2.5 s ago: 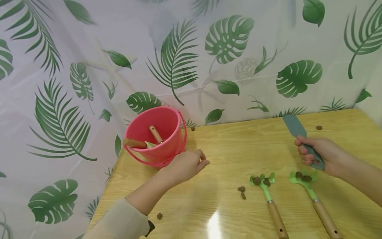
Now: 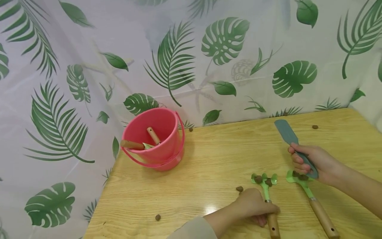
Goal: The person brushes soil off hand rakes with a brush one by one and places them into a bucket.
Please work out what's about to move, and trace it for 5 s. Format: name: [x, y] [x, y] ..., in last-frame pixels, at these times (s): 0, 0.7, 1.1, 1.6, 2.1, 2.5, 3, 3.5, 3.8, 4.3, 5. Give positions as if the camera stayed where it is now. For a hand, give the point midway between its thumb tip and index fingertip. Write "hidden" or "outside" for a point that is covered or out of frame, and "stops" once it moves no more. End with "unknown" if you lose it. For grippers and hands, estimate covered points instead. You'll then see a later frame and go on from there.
gray-blue cleaning brush: [295, 147] [298, 148] [295, 150] [293, 152] [292, 154] [282, 158] [269, 166] [271, 168] [276, 169] [279, 173] [280, 172]
green hand rake with wooden handle: [269, 202] [265, 200] [263, 197] [260, 194] [255, 184] [250, 176] [243, 168] [233, 169] [226, 166] stops
left hand: [271, 207] [269, 206] [270, 203] [263, 188] [257, 179] [251, 171] [244, 164] [235, 166] [230, 164] stops
right hand: [289, 145] [292, 146] [290, 148] [288, 151] [287, 155] [280, 162] [269, 169] [269, 172] [274, 173] [277, 176] [280, 174]

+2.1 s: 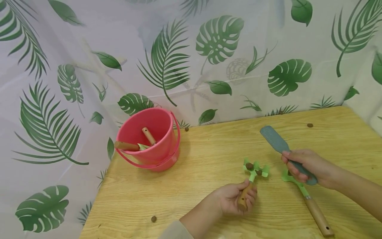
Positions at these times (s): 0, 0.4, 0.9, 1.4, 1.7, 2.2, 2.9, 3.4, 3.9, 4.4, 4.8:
gray-blue cleaning brush: [287, 153] [277, 158] [264, 166] [266, 168] [272, 169] [275, 172] [275, 171] [266, 168] [255, 165] stops
green hand rake with wooden handle: [250, 184] [245, 176] [239, 168] [228, 169] [221, 167] [220, 167] [221, 167] [227, 168] [233, 169] [234, 170] [235, 173]
left hand: [252, 178] [246, 171] [240, 164] [231, 166] [226, 164] [224, 164] [224, 165] [230, 165] [235, 166] stops
right hand: [282, 155] [275, 161] [264, 169] [264, 171] [269, 173] [273, 175] [275, 174] [269, 169] [258, 166] [258, 165] [255, 167]

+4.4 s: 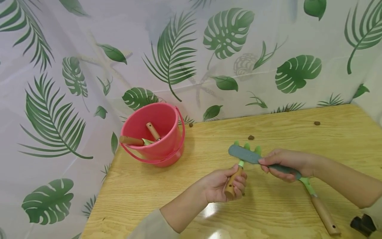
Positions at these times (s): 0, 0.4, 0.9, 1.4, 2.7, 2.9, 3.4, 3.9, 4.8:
gray-blue cleaning brush: [264, 162] [263, 162] [257, 163] [266, 148] [266, 164] [265, 163] [262, 168] [261, 168] [255, 166]
green hand rake with wooden handle: [241, 167] [241, 170] [238, 173] [237, 177] [237, 172] [237, 170] [238, 170] [239, 174] [236, 175]
left hand: [242, 165] [242, 167] [240, 168] [239, 173] [239, 168] [239, 167] [241, 167] [241, 170] [238, 171]
right hand: [265, 163] [262, 165] [258, 165] [266, 153] [269, 165] [268, 164] [265, 168] [263, 170] [258, 167]

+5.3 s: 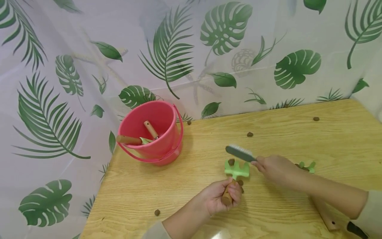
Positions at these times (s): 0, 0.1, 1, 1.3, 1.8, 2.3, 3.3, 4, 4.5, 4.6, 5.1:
gray-blue cleaning brush: [259, 152] [260, 150] [262, 151] [260, 156] [257, 167] [256, 166] [267, 149] [270, 147] [265, 152] [265, 155] [261, 161]
green hand rake with wooden handle: [233, 180] [235, 186] [231, 171] [232, 170] [233, 168] [233, 171] [237, 176] [236, 174] [234, 169] stops
left hand: [236, 175] [235, 177] [232, 167] [234, 166] [236, 166] [235, 168] [238, 172] [237, 171] [237, 166] stops

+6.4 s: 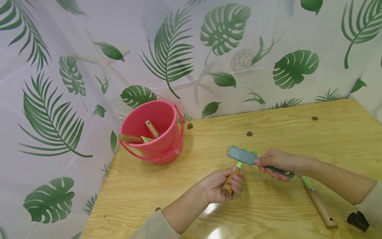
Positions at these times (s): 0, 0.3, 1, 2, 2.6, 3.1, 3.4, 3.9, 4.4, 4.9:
gray-blue cleaning brush: [259, 161] [257, 160] [256, 157] [271, 138] [273, 136] [274, 138] [272, 138] [257, 147] [246, 154] [249, 152]
green hand rake with wooden handle: [238, 169] [237, 168] [234, 166] [226, 163] [214, 155] [214, 152] [216, 153] [221, 151] [224, 150] [225, 149]
left hand: [239, 165] [239, 165] [236, 163] [233, 166] [218, 158] [216, 153] [218, 153] [222, 152] [225, 151] [225, 151]
right hand: [260, 164] [258, 163] [257, 161] [268, 144] [269, 141] [269, 141] [266, 142] [255, 150] [245, 158] [248, 155]

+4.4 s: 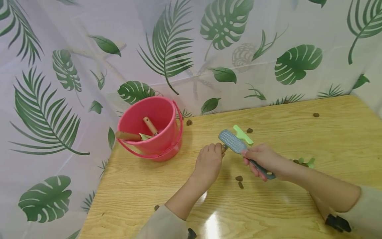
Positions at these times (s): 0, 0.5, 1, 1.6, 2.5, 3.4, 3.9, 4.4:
gray-blue cleaning brush: [247, 153] [250, 150] [260, 144] [262, 142] [265, 139] [256, 141] [247, 154] [247, 154]
right hand: [245, 156] [249, 154] [258, 147] [265, 142] [268, 136] [257, 142] [244, 157] [245, 157]

